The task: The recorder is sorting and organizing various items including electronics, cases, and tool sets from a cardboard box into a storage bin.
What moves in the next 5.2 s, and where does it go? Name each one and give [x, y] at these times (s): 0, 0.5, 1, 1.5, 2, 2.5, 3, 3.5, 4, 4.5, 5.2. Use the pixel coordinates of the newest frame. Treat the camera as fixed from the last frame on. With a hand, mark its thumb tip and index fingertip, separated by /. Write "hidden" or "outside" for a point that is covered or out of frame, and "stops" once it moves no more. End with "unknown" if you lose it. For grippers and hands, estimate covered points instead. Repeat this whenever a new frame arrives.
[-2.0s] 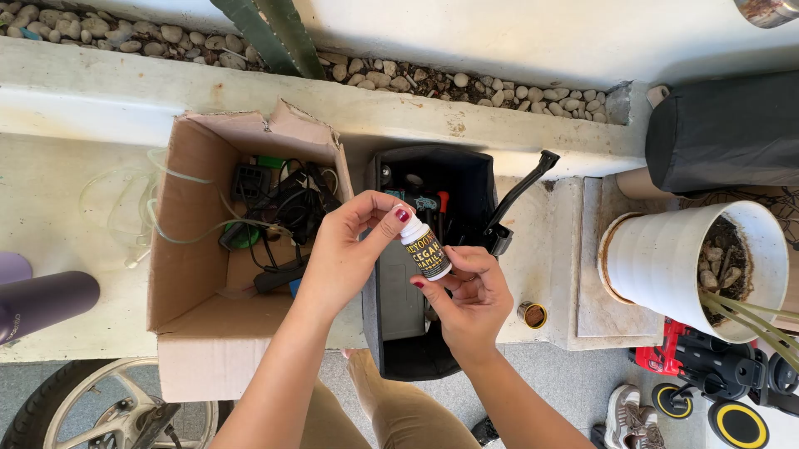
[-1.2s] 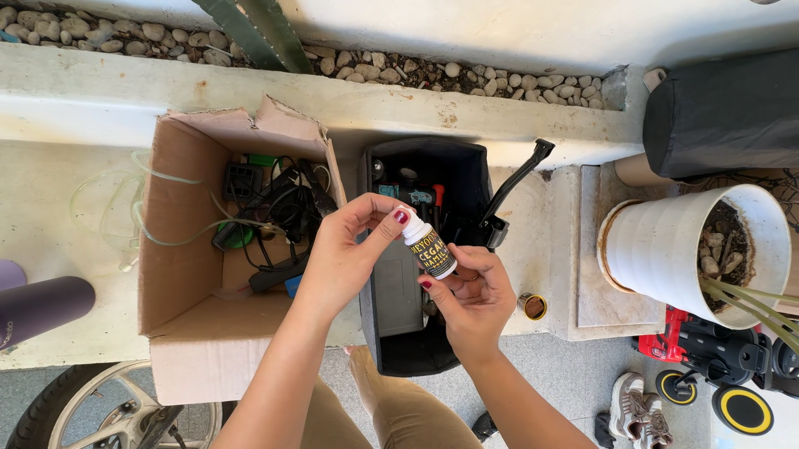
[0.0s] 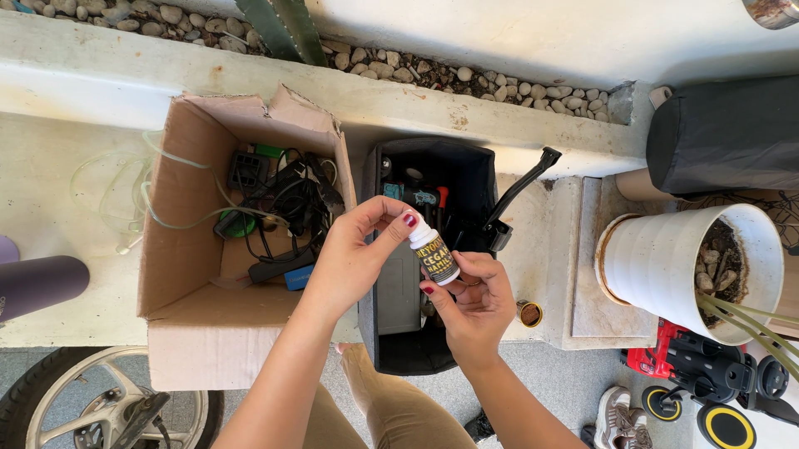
small white bottle with black label: [432, 252] [418, 271] [453, 180] stops
brass rod with round end: hidden hidden hidden hidden hidden hidden hidden [202, 191] [116, 199] [152, 211] [152, 211]
black power adapter with cable: [278, 266] [278, 266] [278, 266] [278, 266] [278, 266] [278, 266] [278, 266] [278, 266] [278, 266] [278, 266] [234, 380]
left hand: [412, 219]/[415, 221] [372, 271]/[372, 250] [252, 269]/[249, 259] [278, 253]/[284, 249] [291, 243]/[287, 216] [283, 250]/[287, 238] [281, 243]/[282, 252] [203, 251]/[216, 216] [115, 242]/[105, 207] [287, 263]/[294, 258] [190, 230]/[202, 263]
right hand: [429, 284]/[455, 262] [406, 287]/[409, 267] [449, 178]/[457, 169] [441, 192]/[451, 172] [432, 288]/[427, 266] [426, 283]/[421, 263] [419, 281]/[412, 264] [385, 275]/[379, 258] [306, 297]/[289, 281] [313, 308]/[307, 302] [246, 344]/[253, 325]

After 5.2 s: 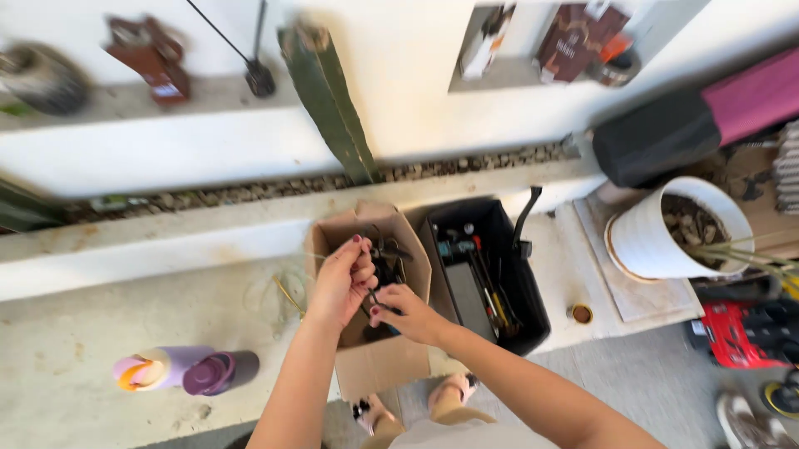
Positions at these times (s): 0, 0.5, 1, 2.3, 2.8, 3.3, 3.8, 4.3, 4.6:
black power adapter with cable: [380, 327] [409, 324] [471, 263] [454, 231] [466, 232] [446, 217] [372, 161] [427, 225] [465, 253]
left hand: [355, 239]/[363, 250] outside [15, 179]/[53, 193] [396, 230]/[397, 218] [432, 213]/[425, 181] [470, 220]/[461, 205] [384, 154]/[371, 137] [407, 195]/[436, 188] [476, 247]/[485, 218]
right hand: [378, 317]/[378, 308] [431, 273]/[427, 274] [480, 225]/[474, 230] [478, 284]/[438, 230] [494, 269]/[449, 229] [477, 229]/[467, 215] [446, 284]/[436, 295] [493, 227]/[470, 222] [499, 197]/[501, 186]

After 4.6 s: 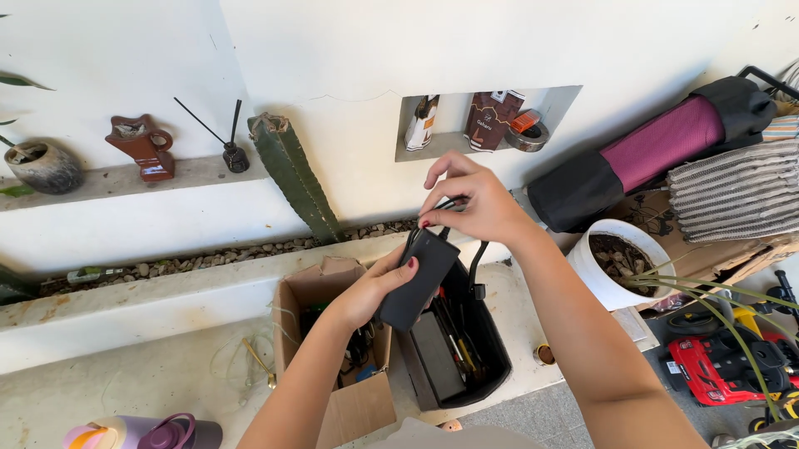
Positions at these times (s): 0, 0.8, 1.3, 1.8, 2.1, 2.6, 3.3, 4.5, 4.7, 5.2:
black power adapter with cable: [418, 278] [375, 225] [409, 266] [407, 268] [402, 274] [343, 224] [409, 288] [442, 289] [424, 283] [422, 284]
left hand: [415, 263]/[427, 245] [375, 216]/[377, 191] [423, 270]/[404, 220] [413, 261]/[411, 229] [397, 249]/[399, 227] [349, 207]/[320, 194] [416, 287]/[426, 267] [399, 309]/[383, 294] [392, 345]/[370, 333] [405, 328]/[386, 323]
right hand: [425, 222]/[424, 214] [417, 237]/[409, 243] [438, 204]/[429, 220] [415, 243]/[412, 239] [390, 279]/[387, 274] [392, 300]/[399, 293] [428, 248]/[420, 221] [443, 307]/[443, 286] [440, 296]/[427, 275] [417, 286]/[416, 261]

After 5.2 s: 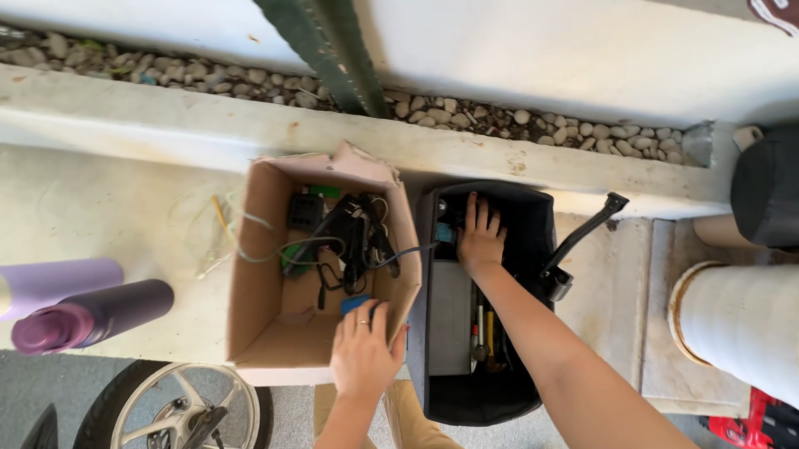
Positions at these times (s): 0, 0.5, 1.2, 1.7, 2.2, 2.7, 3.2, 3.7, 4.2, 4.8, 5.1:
black comb: hidden hidden [304, 266] [298, 299] [519, 264] [528, 226] [506, 198] [483, 199] hidden hidden hidden
clear plastic tubing: [225, 233] [225, 233] [228, 247] [180, 270] [197, 256] [204, 229] stops
small green jar: hidden hidden hidden hidden [301, 262] [301, 262] [301, 262] [301, 262] [301, 262] [320, 245] [330, 236]
green jar lid: hidden hidden hidden hidden [300, 260] [300, 260] [300, 260] [300, 260] [300, 260] [316, 244] [325, 235]
left hand: [404, 327]/[381, 304] [331, 267]/[328, 251] [298, 309]/[285, 276] [256, 342]/[280, 317] [147, 303]/[170, 288] [266, 340]/[211, 316] [254, 338]/[214, 319] [252, 336]/[206, 313] [262, 319]/[212, 292] [323, 240]/[327, 217] [334, 256]/[314, 222]
right hand: [456, 233]/[472, 196] [482, 290]/[484, 251] [429, 331]/[427, 303] [306, 343]/[310, 327] [508, 297]/[513, 293] [530, 251]/[535, 249] [531, 221]/[534, 213] [505, 211]/[503, 199] [485, 219]/[486, 191] [493, 385]/[482, 358] [481, 372]/[473, 341]

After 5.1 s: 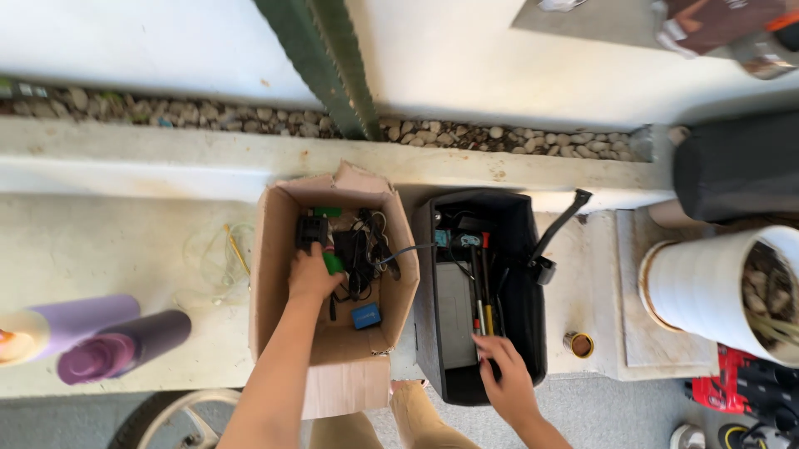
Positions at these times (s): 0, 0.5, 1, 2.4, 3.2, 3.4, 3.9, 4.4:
small green jar: [331, 262] [413, 418] outside outside outside outside outside outside
green jar lid: [327, 261] [397, 423] outside outside outside outside outside outside
left hand: [337, 280]/[316, 250] outside/[437, 410] outside outside outside outside outside outside
right hand: [483, 365]/[473, 337] [456, 403]/[409, 330] outside/[487, 435] outside outside outside outside/[516, 436] outside/[563, 425]

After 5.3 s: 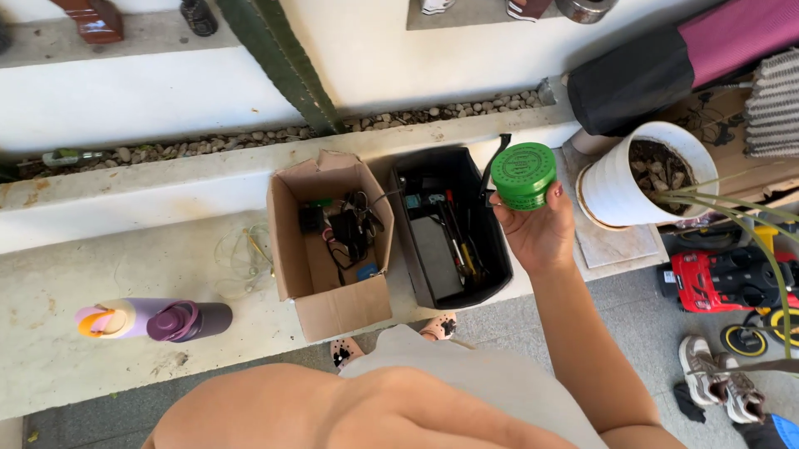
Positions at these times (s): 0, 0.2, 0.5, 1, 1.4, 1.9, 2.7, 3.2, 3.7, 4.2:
small green jar: [523, 187] [533, 179] [534, 160] [536, 143] [467, 164] [419, 190] [409, 186] [405, 176] stops
green jar lid: [523, 168] [531, 163] [520, 154] [522, 139] [464, 160] [416, 188] [408, 185] [405, 175] stops
black square charger block: [311, 218] [311, 218] [311, 218] [311, 218] [311, 218] [311, 218] [318, 211] [336, 204] [398, 214] [478, 240]
left hand: outside [500, 303]/[551, 295] [517, 184]/[516, 135] [506, 169]/[514, 130] [375, 171]/[362, 160] [329, 254]/[320, 248] [334, 223]/[324, 202] [330, 209]/[325, 204] [371, 222]/[366, 208] [368, 257]/[359, 250]
right hand: [557, 184]/[514, 168] [559, 186]/[526, 162] [513, 199]/[528, 158] [511, 182]/[514, 154] [459, 187]/[460, 165] [415, 214]/[421, 189] [419, 214]/[413, 186] [431, 209]/[432, 191] [400, 220]/[408, 198] [478, 251]/[478, 230]

